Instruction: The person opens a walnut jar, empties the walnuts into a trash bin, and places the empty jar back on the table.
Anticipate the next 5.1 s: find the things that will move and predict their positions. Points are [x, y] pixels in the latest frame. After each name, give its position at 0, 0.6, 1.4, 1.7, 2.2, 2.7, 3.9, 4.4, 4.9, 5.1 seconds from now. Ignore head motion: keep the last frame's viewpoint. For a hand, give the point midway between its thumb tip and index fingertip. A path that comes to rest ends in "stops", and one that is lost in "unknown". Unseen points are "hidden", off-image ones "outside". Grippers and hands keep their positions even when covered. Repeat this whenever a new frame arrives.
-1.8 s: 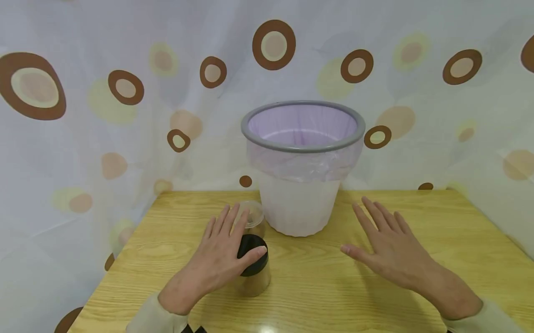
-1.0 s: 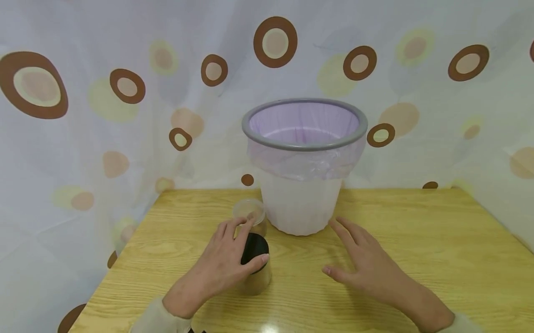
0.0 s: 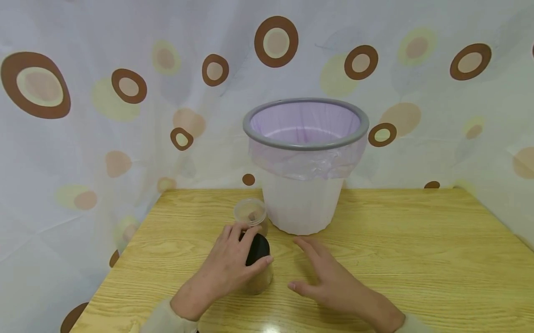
black round jar lid: [255, 251] [256, 251] [257, 251] [258, 251] [265, 250] [273, 248] [297, 244] stops
clear plastic jar: [257, 276] [257, 276] [261, 273] [262, 272] [272, 267] [285, 258] [314, 251] [314, 248] stops
left hand: [272, 239] [274, 243] [275, 242] [275, 243] [282, 242] [288, 241] [313, 237] [312, 235] [315, 238] [315, 239]
right hand: [296, 255] [272, 263] [257, 254] [258, 253] [265, 251] [277, 250] [310, 246] [312, 242] stops

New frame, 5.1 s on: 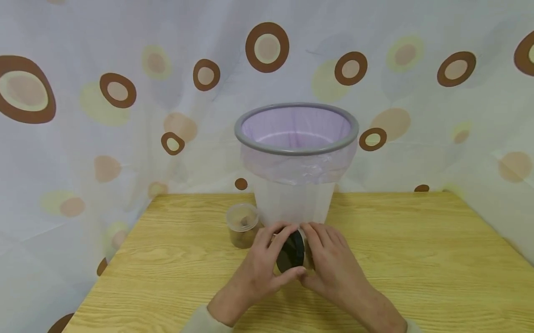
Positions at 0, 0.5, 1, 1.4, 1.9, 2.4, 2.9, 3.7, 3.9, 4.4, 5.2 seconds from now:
left hand: [306, 244] [301, 238] [305, 247] [304, 249] [304, 247] [304, 249] [302, 249] [302, 253] [302, 253] [300, 250] [302, 257]

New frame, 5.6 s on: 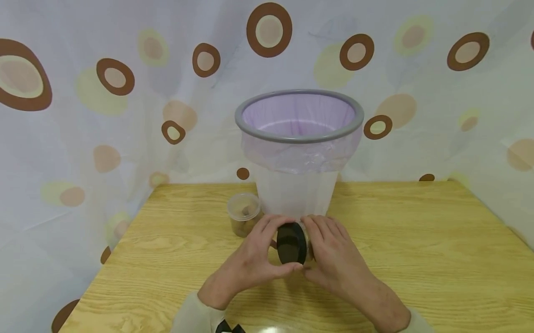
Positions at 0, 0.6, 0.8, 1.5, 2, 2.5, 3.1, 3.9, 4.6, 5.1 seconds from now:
black round jar lid: [291, 244] [287, 241] [285, 241] [275, 246] [277, 257] [274, 262] [271, 267] stops
clear plastic jar: [311, 245] [311, 242] [311, 242] [315, 240] [321, 238] [324, 237] [330, 234] [340, 223] [349, 204] [353, 188]
left hand: [302, 240] [300, 238] [297, 235] [290, 241] [291, 252] [291, 262] [292, 270] [289, 221] [281, 178] [275, 146]
right hand: [307, 242] [309, 240] [312, 238] [321, 237] [328, 236] [332, 234] [336, 233] [347, 221] [355, 203] [355, 189]

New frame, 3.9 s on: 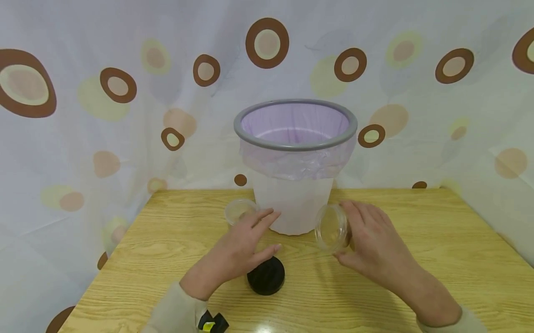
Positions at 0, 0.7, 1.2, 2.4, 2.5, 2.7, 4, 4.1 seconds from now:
clear plastic jar: [335, 228] [344, 210] [348, 195] [352, 149] [350, 146] [347, 137] [337, 106] [334, 105]
brown walnut: hidden hidden hidden [352, 165] [351, 162] [349, 153] [342, 116] [339, 116]
left hand: [286, 227] [278, 184] [273, 153] [281, 107] [281, 106] [281, 106] [274, 122] [273, 122]
right hand: [342, 227] [350, 209] [349, 195] [355, 154] [354, 151] [352, 143] [343, 109] [341, 109]

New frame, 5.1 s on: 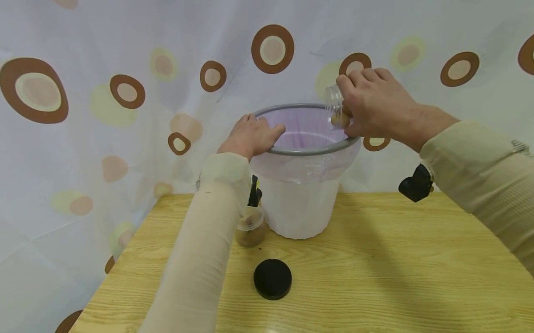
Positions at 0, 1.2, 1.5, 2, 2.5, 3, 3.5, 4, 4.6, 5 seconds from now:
clear plastic jar: [340, 105] [342, 105] [344, 105] [347, 105] [357, 108] [372, 114] [386, 124] [390, 138] [383, 157] [380, 168]
right hand: [348, 110] [353, 111] [354, 111] [355, 111] [365, 113] [375, 121] [385, 130] [385, 143] [378, 162] [376, 172]

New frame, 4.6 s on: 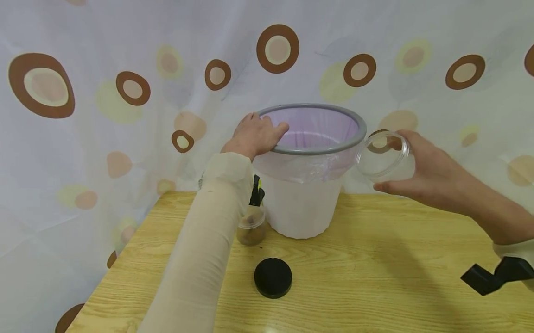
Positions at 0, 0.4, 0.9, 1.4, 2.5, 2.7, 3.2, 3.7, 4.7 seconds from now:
clear plastic jar: [386, 158] [383, 169] [375, 183] [369, 194] [354, 220] [350, 224] [343, 232] [338, 242] [338, 248]
right hand: [381, 163] [379, 173] [372, 184] [364, 194] [349, 217] [347, 221] [341, 227] [336, 234] [338, 237]

